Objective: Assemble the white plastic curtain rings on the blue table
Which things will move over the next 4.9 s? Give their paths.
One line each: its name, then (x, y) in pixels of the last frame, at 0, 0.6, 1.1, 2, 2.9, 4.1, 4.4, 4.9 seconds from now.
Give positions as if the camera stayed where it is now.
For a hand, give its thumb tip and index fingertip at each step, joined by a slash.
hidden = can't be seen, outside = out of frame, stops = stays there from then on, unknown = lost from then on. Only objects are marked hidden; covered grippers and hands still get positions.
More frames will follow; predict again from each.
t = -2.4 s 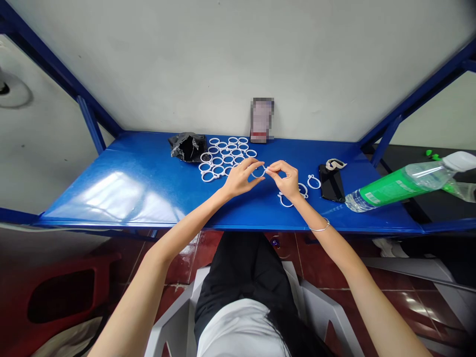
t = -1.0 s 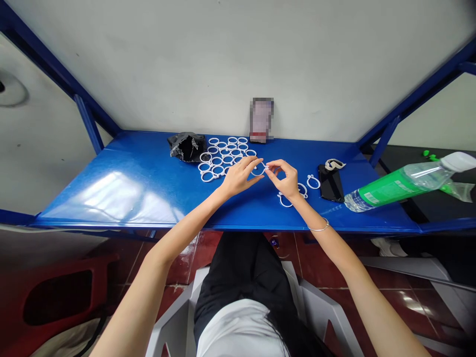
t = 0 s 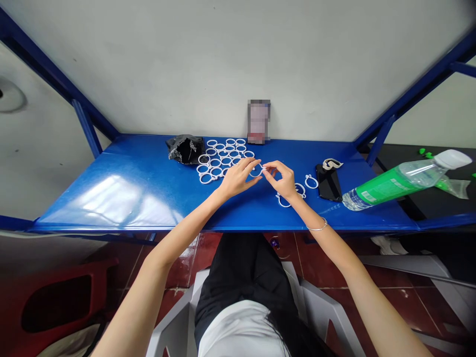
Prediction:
left hand: (260, 175)/(261, 162) (259, 175)/(261, 163) (260, 176)/(261, 164) (261, 178)/(261, 166) (258, 174)/(260, 163) (261, 170)/(258, 169) stops

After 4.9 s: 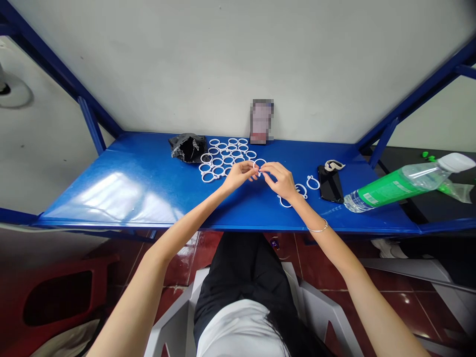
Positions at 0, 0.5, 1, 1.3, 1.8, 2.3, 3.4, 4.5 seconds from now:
white plastic curtain ring: (260, 165) (254, 174) (252, 176) hidden hidden hidden hidden hidden
white plastic curtain ring: (313, 183) (313, 183) (313, 183) (313, 183) (307, 173) (271, 173) (258, 169) (259, 168)
left hand: (262, 169)/(258, 170) (253, 170)/(254, 166) (257, 179)/(261, 167) (256, 182)/(262, 173) (252, 179)/(256, 172) (263, 182)/(263, 168) (262, 177)/(263, 165) (264, 178)/(261, 159)
right hand: (264, 172)/(258, 173) (259, 181)/(254, 180) (277, 168)/(271, 166) (309, 164)/(307, 162) (304, 175)/(299, 169) (271, 170)/(266, 169) stops

